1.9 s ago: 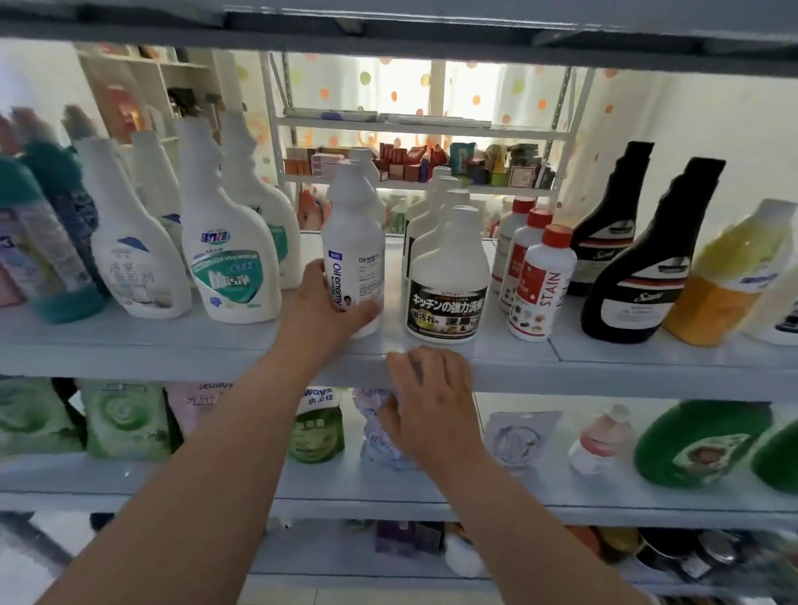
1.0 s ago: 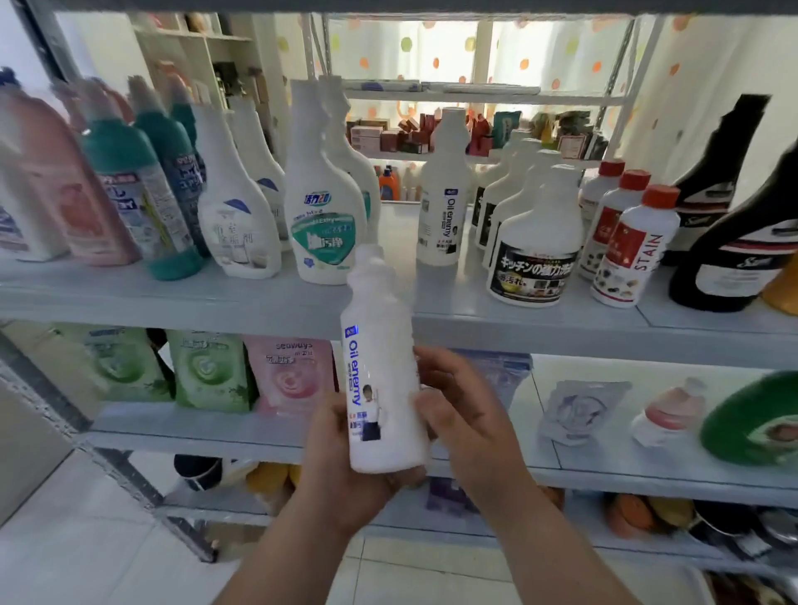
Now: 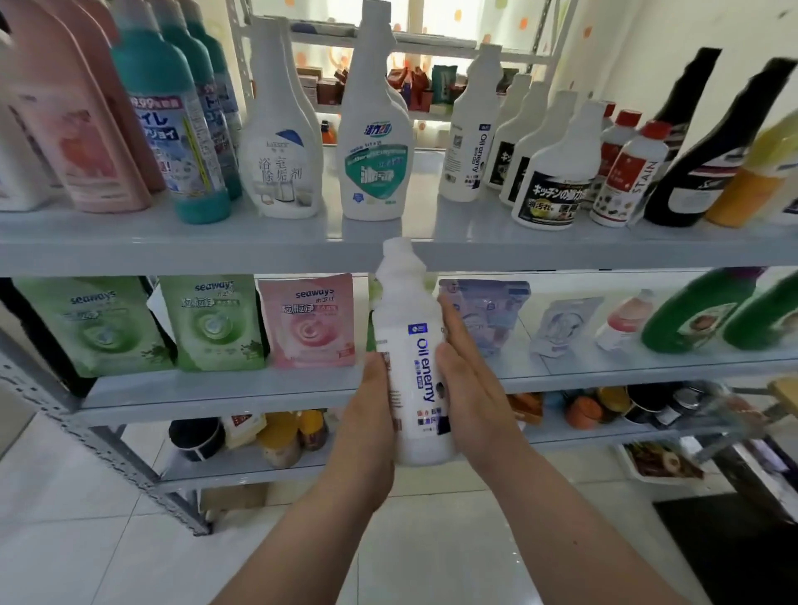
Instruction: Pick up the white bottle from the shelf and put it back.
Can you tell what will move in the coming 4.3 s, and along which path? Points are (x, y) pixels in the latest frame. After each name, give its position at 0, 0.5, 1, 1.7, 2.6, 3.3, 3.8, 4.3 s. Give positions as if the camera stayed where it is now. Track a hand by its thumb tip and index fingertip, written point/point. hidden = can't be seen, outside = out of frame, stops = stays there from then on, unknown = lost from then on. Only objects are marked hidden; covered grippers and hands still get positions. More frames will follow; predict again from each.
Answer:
tall white Oil enemy bottle: (413, 359) (504, 363) (603, 374) (621, 383) (448, 399) (525, 210) (545, 146) (547, 150)
tall white Oil enemy bottle: (471, 129) (471, 129) (471, 129) (471, 129) (471, 129) (471, 129) (479, 109) (449, 160)
left hand: (374, 352)/(423, 352) (481, 364)/(483, 363) (576, 393)/(558, 359) (603, 451)/(562, 403) (452, 459)/(432, 386) (464, 272)/(485, 213) (518, 86)/(460, 107) (474, 192)/(445, 127)
right hand: (430, 342)/(436, 295) (499, 330)/(465, 336) (573, 344)/(541, 355) (611, 367)/(572, 345) (470, 284)/(476, 314) (504, 239)/(531, 189) (513, 185)/(559, 131) (514, 191)/(565, 136)

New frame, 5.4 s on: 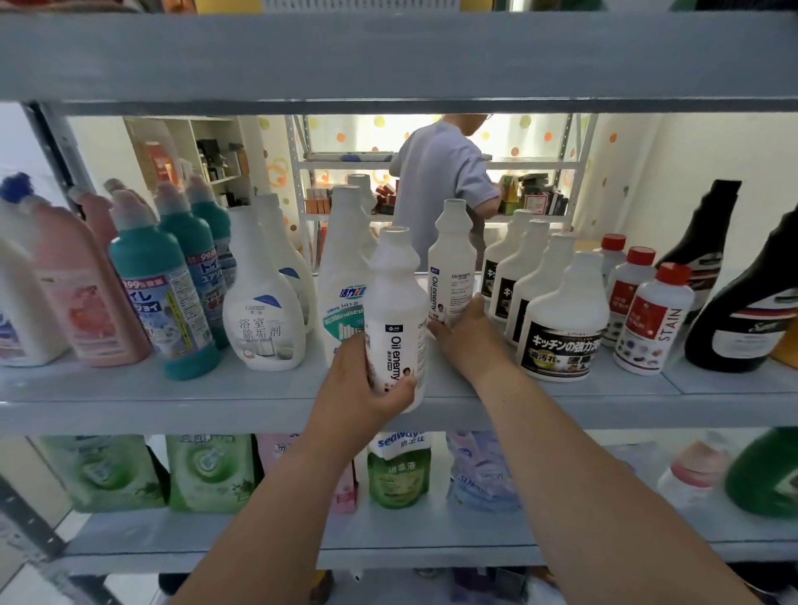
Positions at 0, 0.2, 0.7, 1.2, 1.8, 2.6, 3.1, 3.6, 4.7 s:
tall white Oil enemy bottle: (395, 322) (395, 320) (393, 432) (382, 548) (556, 556) outside outside outside (405, 580)
left hand: (416, 380)/(389, 346) (414, 380)/(389, 345) (391, 490)/(408, 437) (364, 562)/(420, 576) (481, 583)/(499, 542) outside outside outside outside/(382, 551)
right hand: (431, 318)/(472, 298) (434, 352)/(462, 330) (420, 452)/(414, 402) (413, 599)/(418, 527) (586, 540)/(529, 531) (672, 583)/outside outside/(591, 560) outside/(510, 587) (435, 464)/(444, 496)

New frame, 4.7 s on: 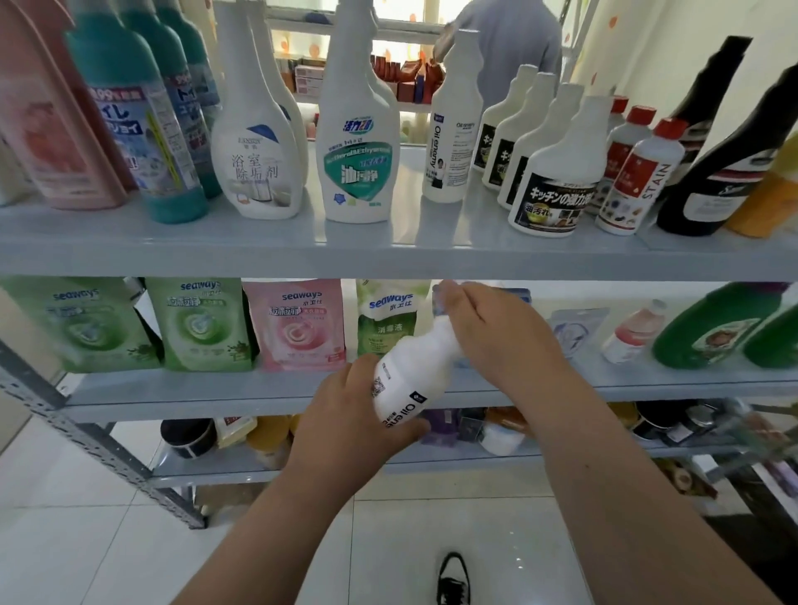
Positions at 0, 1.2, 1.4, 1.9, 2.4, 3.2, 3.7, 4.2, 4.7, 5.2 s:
tall white Oil enemy bottle: (415, 372) (474, 139) (460, 136) (457, 141) stops
white kitchen cleaner bottle with black label: (561, 175) (561, 175) (561, 175) (561, 175) (561, 175) (551, 182) (640, 237) (550, 358) (577, 444) (626, 438)
left hand: (431, 428)/(389, 363) (420, 285)/(407, 244) (419, 289)/(409, 246) (427, 289)/(412, 242) (418, 291)/(405, 244) (558, 205)/(514, 179) (677, 235)/(601, 238) (521, 352)/(554, 363) (605, 491)/(562, 434) (607, 416)/(621, 426)
right hand: (444, 282)/(446, 317) (440, 192)/(479, 163) (430, 202)/(476, 184) (423, 210)/(470, 194) (489, 274)/(496, 248) (585, 285)/(586, 249) (657, 240)/(621, 225) (594, 330)/(556, 334) (576, 471)/(566, 390) (676, 388)/(564, 398)

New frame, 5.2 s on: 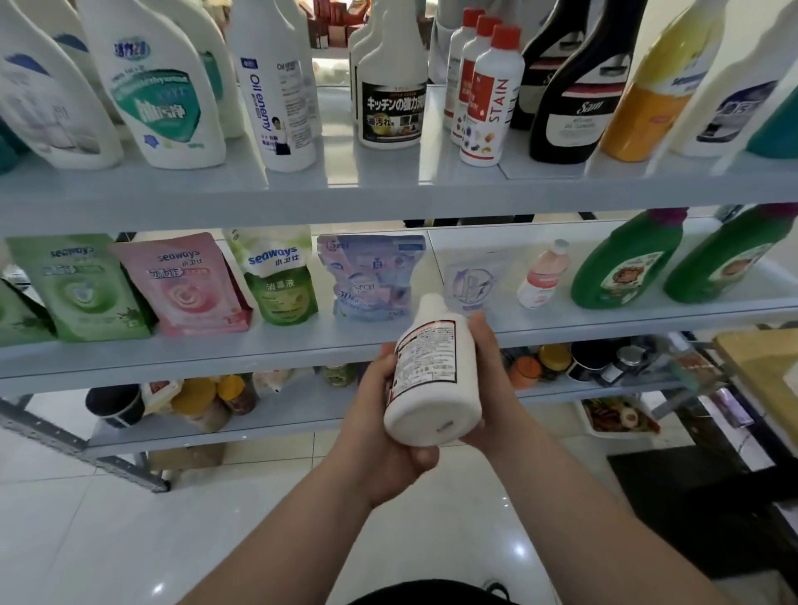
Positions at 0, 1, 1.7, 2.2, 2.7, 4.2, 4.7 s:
white kitchen cleaner bottle with black label: (433, 372) (440, 350) (378, 360) (288, 397) (314, 296) (431, 107) (344, 89)
white kitchen cleaner bottle with black label: (391, 81) (391, 81) (391, 81) (391, 81) (391, 81) (346, 116) (270, 163)
left hand: (410, 351)/(452, 362) (417, 338)/(472, 344) (404, 405)/(369, 340) (303, 449)/(290, 359) (311, 298)/(312, 268) (374, 147)/(327, 86) (282, 187)/(243, 141)
right hand: (462, 316)/(395, 338) (463, 295)/(442, 305) (402, 311)/(400, 317) (318, 299)/(334, 326) (329, 232)/(332, 244) (409, 107)/(456, 52) (332, 129)/(368, 47)

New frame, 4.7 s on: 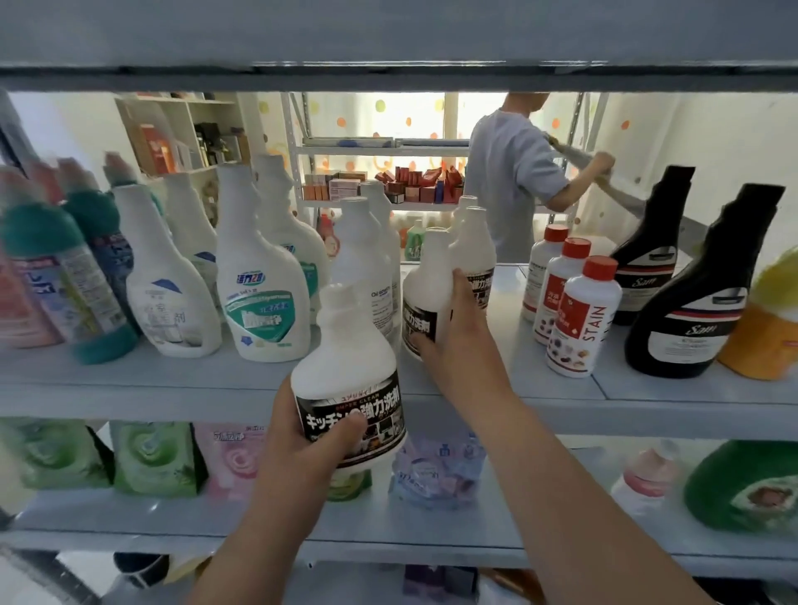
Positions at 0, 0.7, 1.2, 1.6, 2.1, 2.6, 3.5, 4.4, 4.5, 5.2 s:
white kitchen cleaner bottle with black label: (428, 297) (408, 290) stops
white kitchen cleaner bottle with black label: (349, 384) (327, 481) outside outside outside outside outside outside outside (623, 484)
left hand: (359, 424)/(327, 366) (312, 503)/(314, 448) (374, 594)/(391, 565) outside outside outside outside outside outside (647, 500)/(599, 448)
right hand: (412, 333)/(454, 267) (414, 431)/(414, 397) (438, 599)/(434, 535) (571, 599)/(503, 589) outside outside outside (671, 587)/outside (698, 577)/outside (659, 493)/(599, 403)

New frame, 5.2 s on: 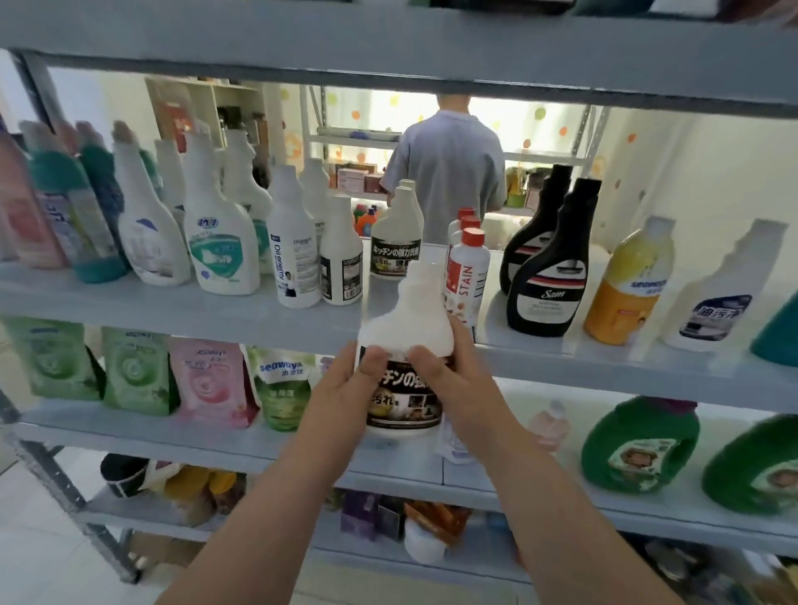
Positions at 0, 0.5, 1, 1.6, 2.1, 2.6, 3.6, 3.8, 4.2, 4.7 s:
white kitchen cleaner bottle with black label: (405, 355) (419, 279) (428, 268) (405, 254) (392, 247) (368, 209) (357, 211) stops
white kitchen cleaner bottle with black label: (397, 237) (408, 214) (434, 244) (362, 284) (340, 289) (342, 288) (377, 375) (377, 406) (370, 470) (296, 476)
left hand: (387, 345)/(398, 335) (418, 229)/(403, 203) (448, 252)/(420, 227) (366, 289)/(341, 248) (335, 295)/(319, 243) (334, 295)/(317, 245) (334, 368)/(366, 369) (356, 419)/(373, 401) (353, 455)/(388, 473) (234, 544)/(278, 459)
right hand: (402, 346)/(411, 310) (423, 282)/(451, 249) (432, 277)/(465, 241) (401, 268)/(437, 233) (381, 258)/(413, 228) (369, 239)/(389, 216) (409, 376)/(399, 351) (411, 416)/(403, 386) (369, 441)/(353, 438) (231, 528)/(275, 422)

